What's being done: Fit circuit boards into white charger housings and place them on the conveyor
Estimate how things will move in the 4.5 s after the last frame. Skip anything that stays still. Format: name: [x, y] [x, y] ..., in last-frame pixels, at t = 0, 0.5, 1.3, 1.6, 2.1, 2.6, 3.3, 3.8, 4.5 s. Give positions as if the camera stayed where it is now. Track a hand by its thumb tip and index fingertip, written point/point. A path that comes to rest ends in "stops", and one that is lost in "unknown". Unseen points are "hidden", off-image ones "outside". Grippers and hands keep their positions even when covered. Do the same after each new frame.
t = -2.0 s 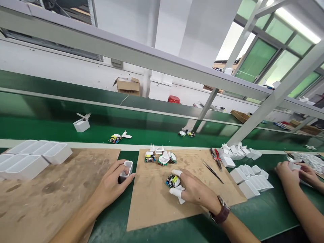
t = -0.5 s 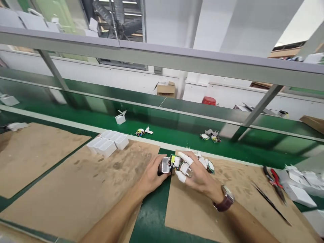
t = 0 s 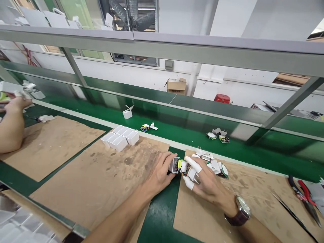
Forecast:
circuit board with plug cap: [183, 166] [182, 167] [182, 166] [182, 165] [181, 166] [172, 161] [173, 159] [173, 158] [181, 165]
circuit board with plug cap: [224, 139] [224, 139] [224, 139] [224, 139] [224, 139] [224, 139] [195, 137] [199, 170] [205, 160]
left hand: [172, 169]/[178, 156] [171, 169]/[180, 158] [173, 169]/[180, 158] [174, 169]/[181, 158] [178, 171]/[180, 159] [178, 172]/[175, 171] [178, 172]/[174, 171] [179, 175]/[178, 167] [175, 172]/[179, 157]
right hand: [190, 175]/[186, 157] [189, 175]/[184, 158] [189, 175]/[185, 156] [189, 175]/[185, 156] [188, 175]/[184, 156] [197, 138]/[196, 131] [206, 136]/[203, 136] [203, 174]/[200, 158] [186, 176]/[183, 159]

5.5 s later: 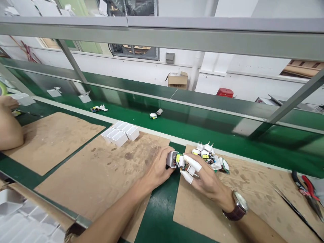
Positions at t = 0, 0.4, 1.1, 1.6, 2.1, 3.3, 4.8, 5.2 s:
circuit board with plug cap: [180, 161] [179, 161] [180, 161] [180, 160] [182, 163] [174, 155] [178, 148] [175, 149]
left hand: [172, 164]/[175, 152] [172, 165]/[176, 153] [173, 166]/[177, 153] [172, 167]/[177, 153] [179, 171]/[182, 156] [179, 174]/[172, 141] [178, 167]/[173, 147] [179, 168]/[179, 152]
right hand: [187, 171]/[186, 156] [186, 171]/[184, 156] [188, 170]/[184, 155] [188, 169]/[184, 153] [183, 172]/[183, 152] [180, 167]/[174, 161] [180, 160]/[175, 154] [179, 164]/[175, 157]

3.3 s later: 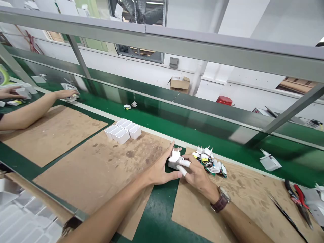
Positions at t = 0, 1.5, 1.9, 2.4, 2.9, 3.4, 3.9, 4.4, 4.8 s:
white charger housing: [174, 163] [177, 159] [180, 161] [173, 158] [172, 157] [170, 126] [163, 118] stops
circuit board with plug cap: [176, 155] [180, 149] [177, 150] [174, 151] [175, 150] [169, 120] [164, 113] stops
white charger housing: hidden hidden hidden hidden hidden hidden [136, 128] [174, 145] [175, 154]
left hand: [181, 174]/[175, 141] [180, 167]/[176, 147] [180, 168]/[182, 153] [175, 162]/[176, 150] [174, 158]/[174, 152] [171, 126]/[170, 122] [148, 133]/[147, 128] [173, 148]/[170, 151] [176, 157]/[172, 160]
right hand: [181, 167]/[176, 161] [182, 160]/[177, 155] [182, 164]/[177, 157] [178, 165]/[177, 159] [179, 163]/[177, 159] [177, 163]/[175, 160] [176, 165]/[174, 165] [175, 169]/[171, 171] [220, 170]/[221, 156]

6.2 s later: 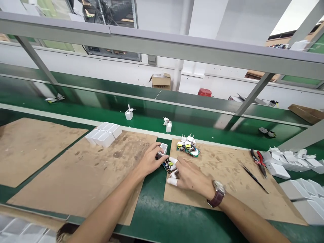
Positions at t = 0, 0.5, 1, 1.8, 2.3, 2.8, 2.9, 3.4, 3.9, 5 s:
circuit board with plug cap: [170, 166] [174, 169] [168, 150] [169, 150] stops
left hand: [166, 155]/[163, 154] [166, 158]/[163, 143] [161, 157]/[162, 144] [163, 157]/[165, 145] [162, 157]/[166, 146] [163, 157]/[166, 146] stops
right hand: [174, 175]/[175, 171] [180, 176]/[175, 161] [175, 156]/[169, 143] [176, 157]/[169, 142] [176, 157]/[170, 142] [176, 156]/[169, 142] [176, 156]/[169, 142] [177, 157]/[169, 142] [177, 157]/[170, 142] [172, 159]/[168, 144]

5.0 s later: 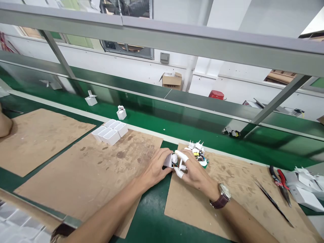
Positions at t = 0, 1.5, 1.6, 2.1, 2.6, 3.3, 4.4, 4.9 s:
white charger housing: [169, 161] [167, 157] [168, 158] [169, 154] [168, 158] [170, 159] [165, 155] [161, 135]
circuit board with plug cap: [175, 159] [166, 147] [168, 149] [171, 144] [170, 151] [174, 145] [169, 147] [164, 127]
left hand: [170, 165]/[174, 154] [163, 147]/[165, 144] [163, 148]/[165, 144] [166, 156]/[162, 140] [161, 149]/[159, 140] [168, 154]/[163, 141] [167, 159]/[165, 147] unknown
right hand: [178, 167]/[175, 151] [171, 163]/[166, 154] [171, 163]/[164, 155] [172, 163]/[166, 156] [171, 164]/[167, 154] [172, 159]/[171, 151] [171, 159]/[170, 154] [174, 167]/[166, 166]

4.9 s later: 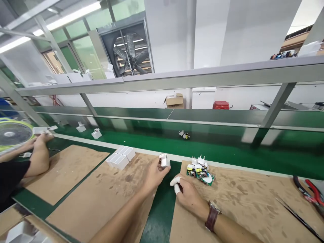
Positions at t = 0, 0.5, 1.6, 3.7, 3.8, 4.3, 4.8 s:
white charger housing: [150, 152] [131, 135] stops
circuit board with plug cap: [151, 145] [130, 129] stops
white charger housing: hidden hidden [114, 162] [178, 185] [178, 185] [162, 188] [156, 190]
circuit board with plug cap: [191, 169] [191, 169] [192, 171] [205, 186] [195, 205] [192, 195] [195, 200]
circuit board with plug cap: [185, 136] [185, 136] [185, 136] hidden [199, 165] stops
right hand: [178, 186]/[170, 186] [178, 187]/[169, 186] [189, 174]/[184, 174] [212, 192]/[203, 184] [203, 209]/[193, 205] [203, 193]/[182, 186] [200, 206]/[195, 193]

